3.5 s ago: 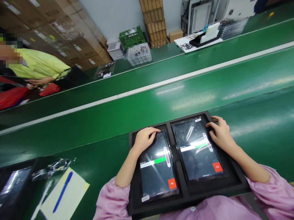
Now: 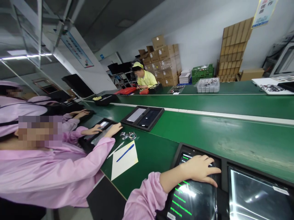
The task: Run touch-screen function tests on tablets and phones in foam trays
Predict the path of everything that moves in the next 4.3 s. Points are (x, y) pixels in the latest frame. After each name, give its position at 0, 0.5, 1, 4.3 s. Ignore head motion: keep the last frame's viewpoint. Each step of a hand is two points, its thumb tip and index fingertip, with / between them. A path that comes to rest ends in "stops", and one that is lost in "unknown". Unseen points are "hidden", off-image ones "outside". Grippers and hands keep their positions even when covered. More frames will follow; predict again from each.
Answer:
black foam tray with two tablets: (224, 193) (223, 165) (221, 144) hidden
left hand: (219, 189)/(219, 170) (171, 127)/(174, 131) (151, 123)/(151, 124) unknown

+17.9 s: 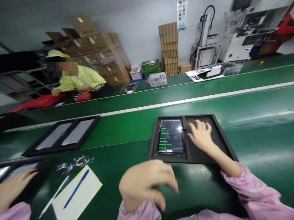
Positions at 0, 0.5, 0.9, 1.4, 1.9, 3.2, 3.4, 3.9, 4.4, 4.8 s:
black foam tray with lit tablet: (188, 139) (190, 147) (189, 165) (190, 166) (189, 165) (189, 166) stops
left hand: (165, 200)/(171, 187) (157, 145)/(150, 136) (148, 159)/(140, 153) (163, 162)/(165, 136) (167, 163)/(172, 139) (168, 140)/(166, 137) (168, 140)/(165, 137) (169, 139)/(166, 142) (169, 150)/(167, 142) (171, 146)/(175, 143)
right hand: (190, 131)/(191, 124) (216, 133)/(216, 128) (217, 143)/(215, 137) (212, 135)/(213, 133) (213, 136)/(214, 134) (213, 136)/(213, 134) (213, 136)/(213, 136) stops

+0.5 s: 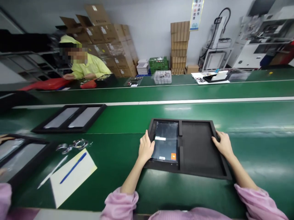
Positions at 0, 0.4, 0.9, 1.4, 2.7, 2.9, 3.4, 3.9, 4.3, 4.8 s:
black foam tray with lit tablet: (184, 146) (181, 163) stops
left hand: (152, 140)/(147, 130) (142, 152)/(136, 145) (156, 156)/(161, 133) (160, 158)/(168, 136) (164, 136)/(162, 134) (164, 137)/(161, 134) (165, 136)/(161, 138) (163, 146)/(162, 138) (166, 143)/(170, 140) (168, 153)/(174, 142)
right hand: (212, 136)/(213, 132) (211, 146)/(210, 140) (208, 138)/(209, 137) (208, 139)/(209, 137) (208, 139)/(208, 137) (208, 139)/(208, 139) stops

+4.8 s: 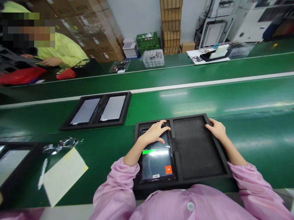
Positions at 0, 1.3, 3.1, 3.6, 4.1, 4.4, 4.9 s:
black foam tray with lit tablet: (177, 150) (177, 150) (172, 141) (177, 150) (178, 152) (175, 151) (174, 150)
left hand: (165, 142)/(170, 131) (162, 149)/(169, 129) (150, 132)/(151, 129) (137, 135)/(146, 128) (167, 135)/(167, 127) (168, 141)/(167, 132) (167, 135)/(167, 131)

